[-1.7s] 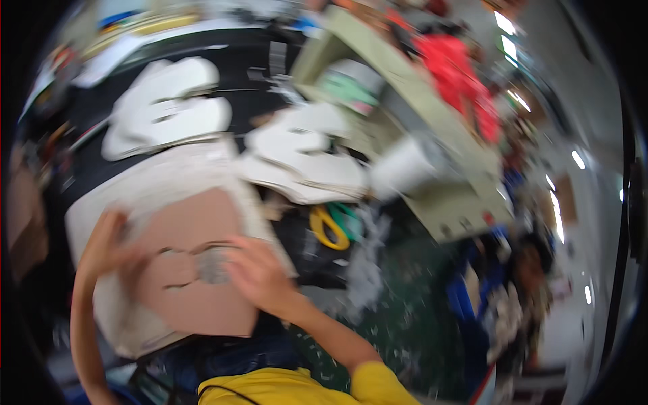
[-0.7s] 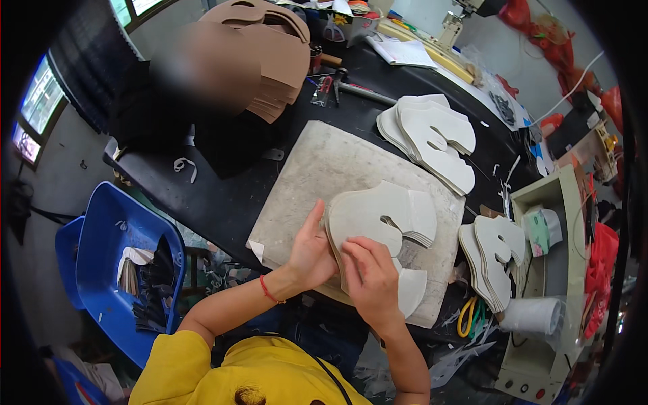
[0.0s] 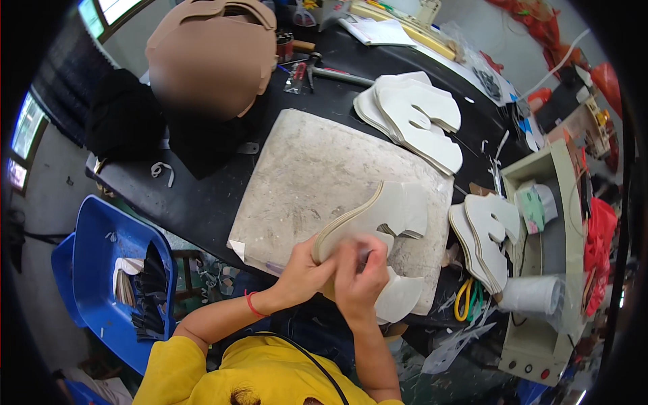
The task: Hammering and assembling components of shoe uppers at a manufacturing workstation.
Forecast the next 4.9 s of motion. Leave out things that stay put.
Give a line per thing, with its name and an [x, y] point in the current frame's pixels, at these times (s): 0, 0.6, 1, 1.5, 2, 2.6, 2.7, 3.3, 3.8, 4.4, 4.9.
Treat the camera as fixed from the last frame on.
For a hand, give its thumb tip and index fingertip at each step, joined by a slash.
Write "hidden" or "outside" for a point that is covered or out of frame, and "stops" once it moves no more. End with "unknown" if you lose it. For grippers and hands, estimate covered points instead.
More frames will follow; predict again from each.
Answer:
bundle of white and tan shoe uppers: [373, 228] [398, 226] [494, 241] [482, 235] [484, 170] [406, 114] stops
stack of white shoe uppers: [484, 238] [484, 238] [464, 233] [441, 227] [432, 158] hidden hidden hidden hidden hidden hidden
stack of tan and black cut pieces: [213, 76] [213, 76] [213, 76] [213, 76] [213, 76] [213, 76] [213, 76] [208, 74] [226, 60] [566, 112] [509, 181]
left hand: [344, 248]/[348, 230] [405, 216]/[411, 192] [482, 219]/[469, 206] [480, 211]/[453, 194] [477, 128]/[459, 125] [197, 146]/[180, 134] [159, 154]/[159, 152] [163, 127]/[182, 147] [170, 117]/[186, 109] [481, 101]/[492, 108] [441, 165]/[442, 146]
right hand: [367, 243]/[369, 241] [488, 374]/[500, 374] [505, 294]/[519, 286] [460, 275]/[484, 265] [473, 285]/[490, 279] [435, 188]/[444, 161] [368, 133]/[380, 94] [225, 7]/outside [252, 16]/[276, 10] unknown

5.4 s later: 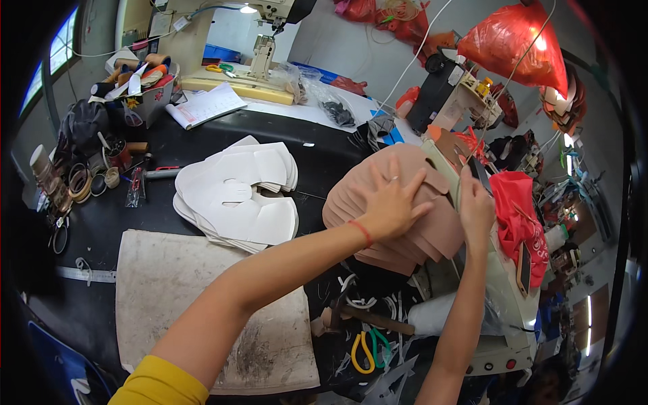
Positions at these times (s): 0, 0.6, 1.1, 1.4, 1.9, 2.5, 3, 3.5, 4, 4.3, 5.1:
wooden-handled hammer: [364, 315] [364, 315] [369, 303] [330, 333] [313, 312] [260, 359] [237, 372] [203, 342] [186, 339] [189, 340] [170, 322]
white and tan shoe upper: hidden [255, 189] [252, 187] [250, 159] [184, 344] [183, 342] [184, 336] [186, 345] [187, 346] [189, 351] [196, 354]
left hand: [430, 210]/[422, 171] [237, 187]/[218, 158] [231, 184]/[219, 170] [222, 164]/[220, 160] [172, 323]/[172, 305] [232, 352]/[234, 349] [219, 343]/[220, 341] [195, 340]/[189, 330] [183, 337]/[192, 327] [180, 326]/[189, 320] [187, 329]/[189, 323]
right hand: [460, 173]/[455, 185] [385, 290]/[399, 274] [369, 310]/[373, 300] [322, 332]/[332, 320] [318, 295]/[321, 297] [271, 347]/[272, 350] [237, 359]/[242, 360] [210, 335]/[218, 339] [195, 331]/[203, 334] [194, 334]/[204, 335] [180, 314]/[191, 323]

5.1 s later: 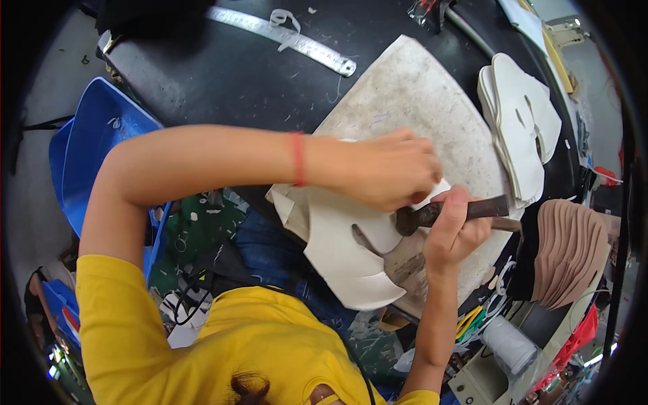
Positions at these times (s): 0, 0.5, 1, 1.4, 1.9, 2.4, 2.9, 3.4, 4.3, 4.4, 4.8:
wooden-handled hammer: [454, 213] [453, 219] [448, 191] [442, 269] [441, 272] [441, 275] [448, 291] [450, 271] [437, 233] [438, 238] [429, 231]
white and tan shoe upper: [359, 221] [365, 207] [360, 202] [368, 221] [368, 223] [367, 223] [358, 215] [383, 201] [387, 194] stops
left hand: [402, 201]/[408, 196] [397, 181]/[401, 177] [401, 177]/[399, 176] [367, 244]/[410, 226] [351, 247]/[384, 234] [387, 233]/[398, 227] [392, 227]/[399, 218] [397, 233]/[399, 222] [373, 217]/[379, 211] [377, 209]/[379, 206] [373, 207]/[381, 206]
right hand: [452, 202]/[439, 213] [452, 210]/[440, 217] [433, 182]/[435, 195] [438, 256]/[432, 254] [428, 258]/[429, 255] [436, 270]/[431, 257] [434, 254]/[431, 261] [449, 263]/[442, 266] [436, 217]/[427, 219] [432, 222]/[426, 225] [428, 222]/[425, 230]

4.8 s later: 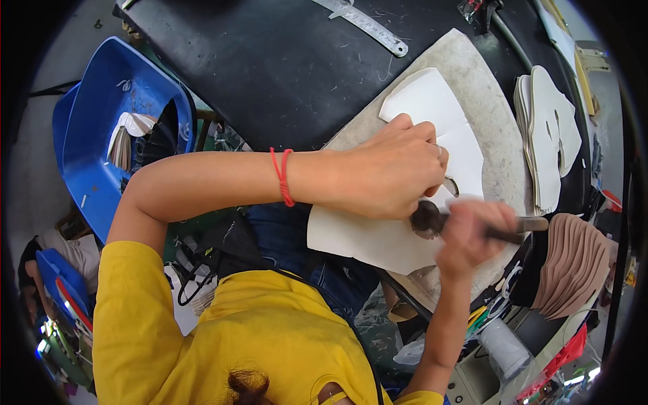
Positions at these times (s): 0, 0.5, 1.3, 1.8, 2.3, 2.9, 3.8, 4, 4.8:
wooden-handled hammer: [466, 225] [462, 209] [466, 216] [475, 259] [465, 245] [465, 244] [478, 258] [475, 225] [483, 267]
white and tan shoe upper: [420, 182] [418, 186] [410, 202] [430, 209] [425, 208] [424, 208] [416, 209] [420, 206] [416, 233]
left hand: [407, 194]/[415, 194] [409, 195]/[410, 191] [419, 192]/[420, 188] [407, 230]/[417, 223] [405, 228]/[410, 225] [415, 216]/[419, 219] [437, 191]/[437, 188] [428, 186]/[431, 183] [439, 205]/[444, 202]
right hand: [467, 216]/[461, 223] [471, 195]/[456, 202] [476, 203]/[460, 214] [483, 250]/[464, 250] [445, 225]/[447, 238] [471, 239]/[454, 241] [479, 228]/[461, 230] [484, 208]/[464, 211] [496, 251]/[476, 254]

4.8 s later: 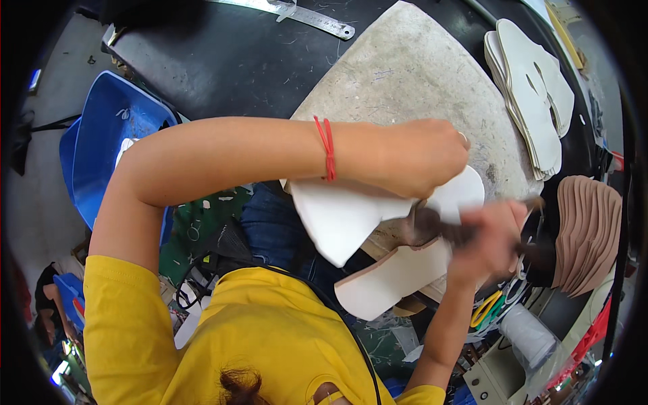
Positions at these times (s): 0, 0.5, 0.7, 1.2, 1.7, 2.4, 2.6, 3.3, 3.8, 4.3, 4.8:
wooden-handled hammer: [474, 236] [470, 199] [476, 184] [476, 210] [468, 169] [521, 228] [502, 250] [466, 207] [461, 242] [441, 180] [451, 213]
white and tan shoe upper: [400, 213] [398, 202] [395, 195] [393, 177] [387, 178] [406, 175] [420, 208] [426, 214] [424, 200] [420, 205] [420, 209]
left hand: [421, 180]/[425, 175] [410, 180]/[418, 167] [413, 180]/[424, 168] [419, 159]/[427, 144] [413, 151]/[426, 146] [396, 152]/[415, 146] [399, 196]/[413, 188] [403, 180]/[408, 173] [391, 166]/[391, 163] [372, 166]/[371, 161] [359, 138]/[373, 141]
right hand: [485, 214]/[464, 223] [477, 186]/[461, 192] [484, 181]/[465, 187] [480, 174]/[466, 189] [475, 151]/[462, 162] [534, 212]/[516, 207] [532, 246]/[505, 232] [453, 202]/[454, 216] [467, 222]/[449, 216] [430, 173]/[432, 188] [423, 166]/[428, 177]

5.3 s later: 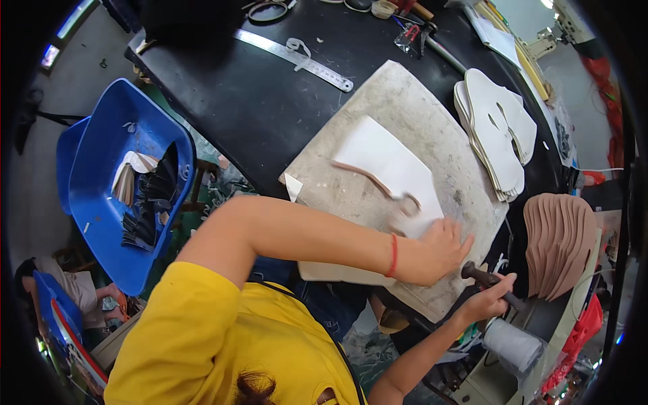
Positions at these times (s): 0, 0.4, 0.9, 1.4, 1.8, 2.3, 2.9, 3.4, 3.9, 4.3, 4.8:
wooden-handled hammer: [491, 283] [483, 281] [474, 285] [472, 286] [478, 285] [457, 283] [457, 249] [453, 244] [447, 228] [459, 244] [443, 200]
white and tan shoe upper: [395, 208] [286, 57] stops
white and tan shoe upper: hidden [500, 126] [502, 128] [523, 126] [392, 204] [359, 200] [363, 201] [362, 206] [362, 207] [378, 216] [374, 218]
left hand: [453, 253]/[483, 226] [247, 14]/outside [482, 97]/[475, 82] [514, 89]/[513, 76] [414, 202]/[440, 189] [418, 242]/[420, 241] [408, 226]/[412, 224] [394, 206]/[398, 201] [385, 180]/[402, 186] [389, 192]/[399, 190] [400, 193]/[404, 188]
right hand: [512, 278]/[494, 276] [501, 277]/[484, 275] [489, 281]/[475, 279] [481, 278]/[471, 276] [487, 276]/[478, 272] [470, 278]/[452, 278] [455, 247]/[445, 254] [446, 226]/[439, 235] [441, 211]/[439, 219] [481, 230]/[457, 232] [450, 191]/[436, 201]

